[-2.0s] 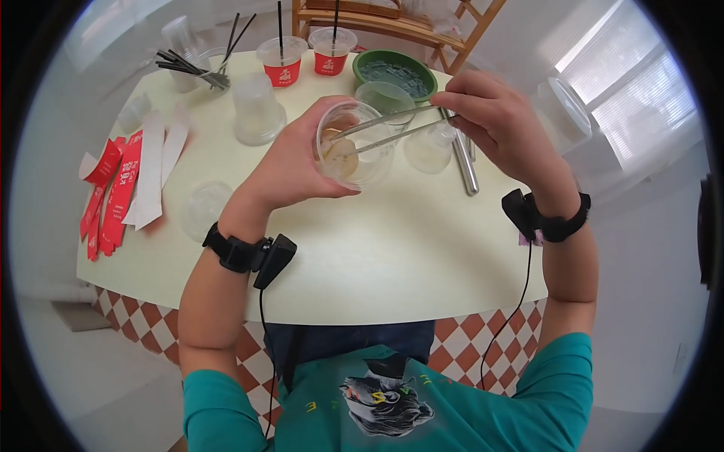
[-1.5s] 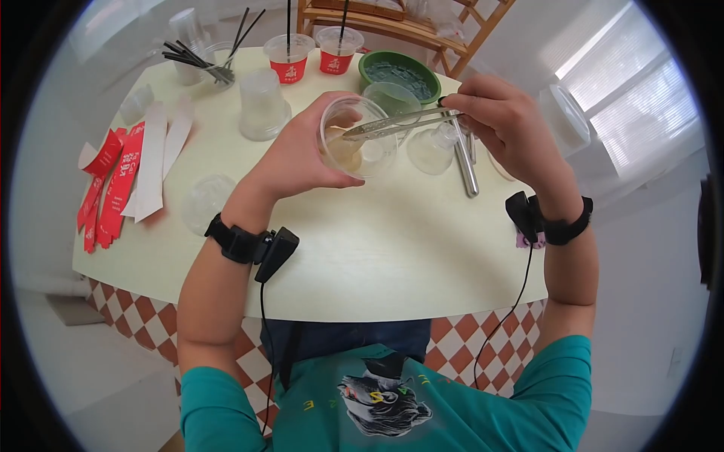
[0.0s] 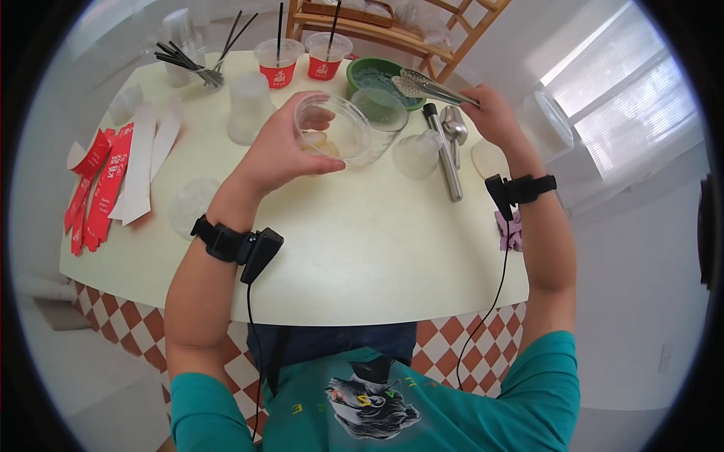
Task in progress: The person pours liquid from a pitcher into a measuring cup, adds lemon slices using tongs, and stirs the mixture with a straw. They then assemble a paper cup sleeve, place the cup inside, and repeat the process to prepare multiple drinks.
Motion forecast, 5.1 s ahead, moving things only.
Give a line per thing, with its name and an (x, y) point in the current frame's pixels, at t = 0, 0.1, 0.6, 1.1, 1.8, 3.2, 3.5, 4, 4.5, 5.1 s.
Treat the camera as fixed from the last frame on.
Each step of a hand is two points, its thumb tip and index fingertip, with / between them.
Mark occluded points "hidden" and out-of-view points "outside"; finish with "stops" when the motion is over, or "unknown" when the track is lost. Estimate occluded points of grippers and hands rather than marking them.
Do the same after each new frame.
clear plastic cup with lemon slices: (330, 130) (329, 128) (321, 116) (298, 105) (191, 115) (206, 118) stops
metal tongs: (436, 89) (431, 85) (403, 91) (413, 98) stops
steel muddler with black tip: (445, 153) (445, 153) (445, 153) (445, 153) (445, 153) (448, 154) (445, 152) (469, 137) (569, 92) (403, 117)
clear measuring shaker cup: (376, 124) (376, 124) (376, 124) (376, 124) (376, 124) (376, 124) (376, 124) (377, 125) (374, 141) (373, 147)
left hand: (336, 166)/(329, 99) (335, 164)/(329, 97) (336, 151)/(315, 86) (325, 131)/(285, 63) (211, 104)/(153, 102) (316, 126)/(306, 103) (377, 150)/(356, 85) (397, 136)/(369, 75) (386, 149)/(376, 94) (380, 160)/(383, 106)
right hand: (465, 102)/(461, 93) (453, 100)/(451, 95) (430, 103)/(433, 94) (423, 114)/(431, 96) (451, 115)/(457, 105) (454, 173)/(460, 172) (449, 183)/(454, 169) (481, 155)/(485, 149) (625, 144)/(630, 137) (439, 69)/(447, 65)

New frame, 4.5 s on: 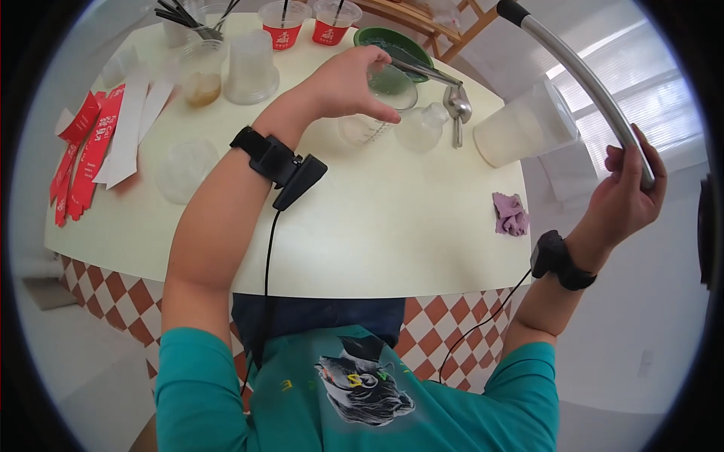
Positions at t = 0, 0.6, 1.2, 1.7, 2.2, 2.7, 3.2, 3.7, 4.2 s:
steel muddler with black tip: (588, 82) (416, 82) (465, 75) (423, 83) (400, 85) (540, 109) (490, 130) (453, 129) (448, 136)
left hand: (392, 115)/(385, 60) (385, 126)/(391, 73) (381, 125)/(389, 74) (387, 125)/(393, 73) (378, 127)/(387, 75) (385, 128)/(395, 72) stops
right hand: (636, 143)/(640, 137) (458, 40)/(465, 37) (534, 49)/(535, 46) (469, 40)/(476, 38) (432, 41)/(441, 38) (613, 122)/(614, 122) (514, 138)/(520, 139) (452, 167)/(464, 160) (447, 164)/(460, 158)

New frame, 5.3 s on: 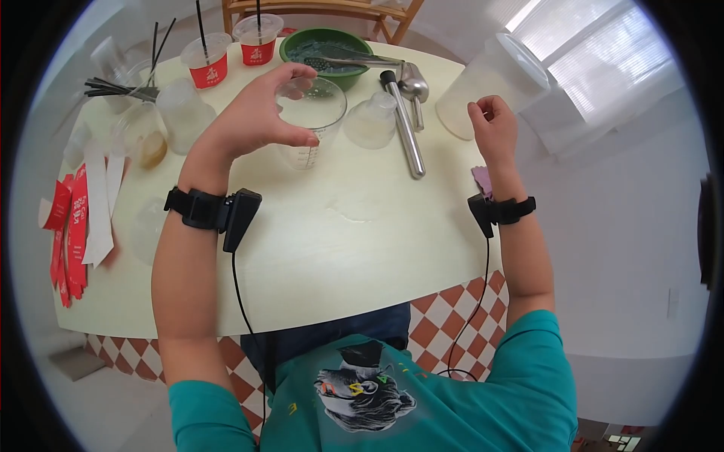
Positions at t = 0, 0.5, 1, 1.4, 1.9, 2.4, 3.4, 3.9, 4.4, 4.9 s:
metal tongs: (358, 61) (354, 60) (358, 44) (358, 47) (355, 46) (371, 42) (369, 39) (359, 44) (362, 39) (387, 37)
right hand: (469, 105)/(475, 109) (378, 59)/(385, 46) (386, 49)/(385, 41) (384, 47)/(381, 41) (380, 40)/(379, 38) (398, 44)/(398, 45) (389, 40)/(383, 31) (385, 38)/(383, 33) (393, 37)/(388, 31) (437, 39)/(420, 29)

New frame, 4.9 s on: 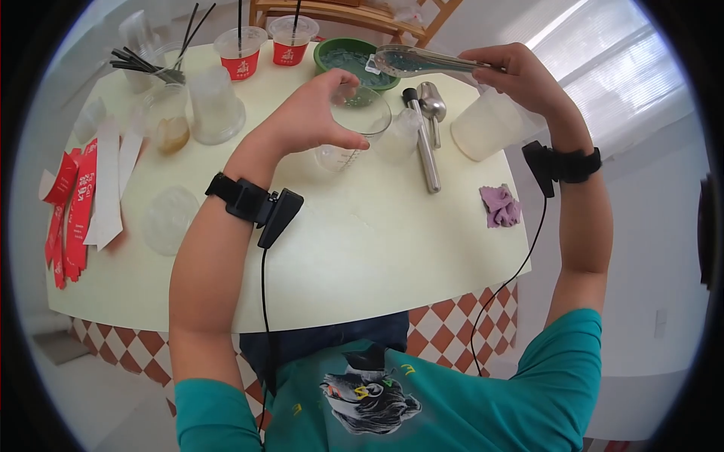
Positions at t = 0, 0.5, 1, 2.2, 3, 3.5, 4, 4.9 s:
metal tongs: (432, 62) (414, 64) (378, 68) (394, 65) stops
clear measuring shaker cup: (352, 128) (352, 129) (353, 125) (351, 123) (362, 136) (385, 159) (404, 169) (398, 175)
translucent pitcher with white lid: (500, 115) (500, 115) (500, 115) (530, 116) (514, 116) (518, 140) (524, 153) (520, 165)
left hand: (361, 142)/(354, 85) (364, 145)/(354, 85) (363, 146)/(356, 86) (354, 155)/(350, 83) (365, 162)/(365, 101) (390, 187)/(387, 125) (414, 195)/(403, 131) (406, 203)/(399, 140)
right hand: (474, 71)/(460, 59) (452, 77)/(439, 64) (397, 82)/(397, 71) (553, 109)/(540, 109) (556, 105)/(543, 101) (563, 126)/(545, 110) (562, 142)/(546, 121) (538, 154)/(533, 120)

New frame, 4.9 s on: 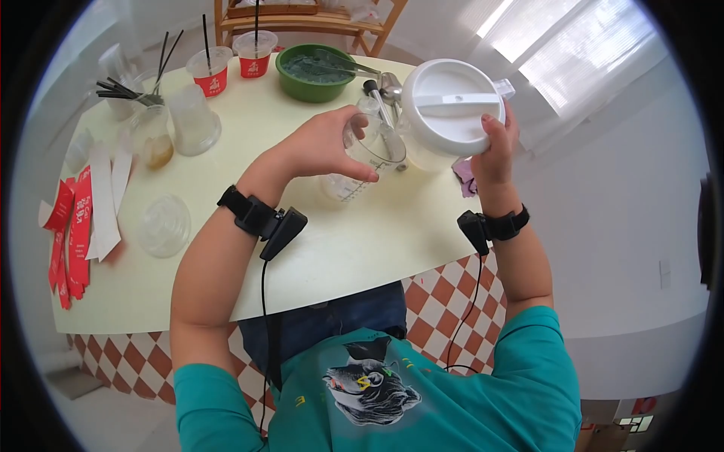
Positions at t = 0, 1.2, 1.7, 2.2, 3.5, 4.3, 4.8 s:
clear measuring shaker cup: (363, 157) (345, 166) (335, 171) (333, 167) (363, 143) stops
translucent pitcher with white lid: (448, 116) (420, 120) (405, 120) hidden (447, 103) (463, 98) (465, 94)
left hand: (372, 179)/(360, 128) (347, 182)/(348, 133) (345, 186)/(346, 137) (345, 181)/(344, 133) (368, 167)/(357, 110) unknown
right hand: (486, 116)/(479, 89) (452, 124)/(455, 88) (442, 127)/(447, 88) unknown

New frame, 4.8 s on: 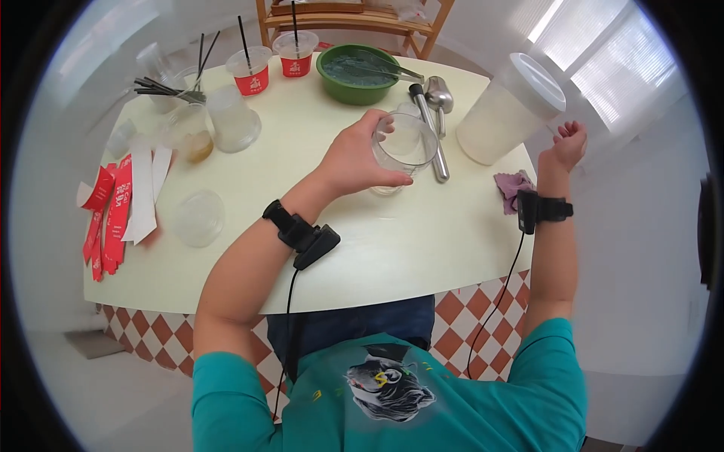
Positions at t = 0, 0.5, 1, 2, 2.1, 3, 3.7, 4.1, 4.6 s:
clear measuring shaker cup: (399, 153) (399, 150) (399, 152) (362, 152) (356, 153) stops
clear domed shaker lid: hidden hidden hidden hidden hidden (405, 123) (412, 106) (416, 95) (383, 124)
left hand: (405, 181)/(389, 121) (395, 188)/(371, 116) (206, 202)/(185, 166) (211, 219)/(196, 178) (212, 220)/(197, 178) (214, 221)/(193, 179) (230, 201)/(202, 158) (336, 189)/(310, 132) (378, 184)/(356, 121)
right hand: (574, 120)/(564, 115) (417, 99)/(412, 87) (401, 177)/(386, 100) (360, 174)/(357, 96) (356, 175)/(358, 94) (396, 116)/(413, 88) (401, 109)/(420, 87) (419, 84)/(440, 65) (381, 123)/(398, 72)

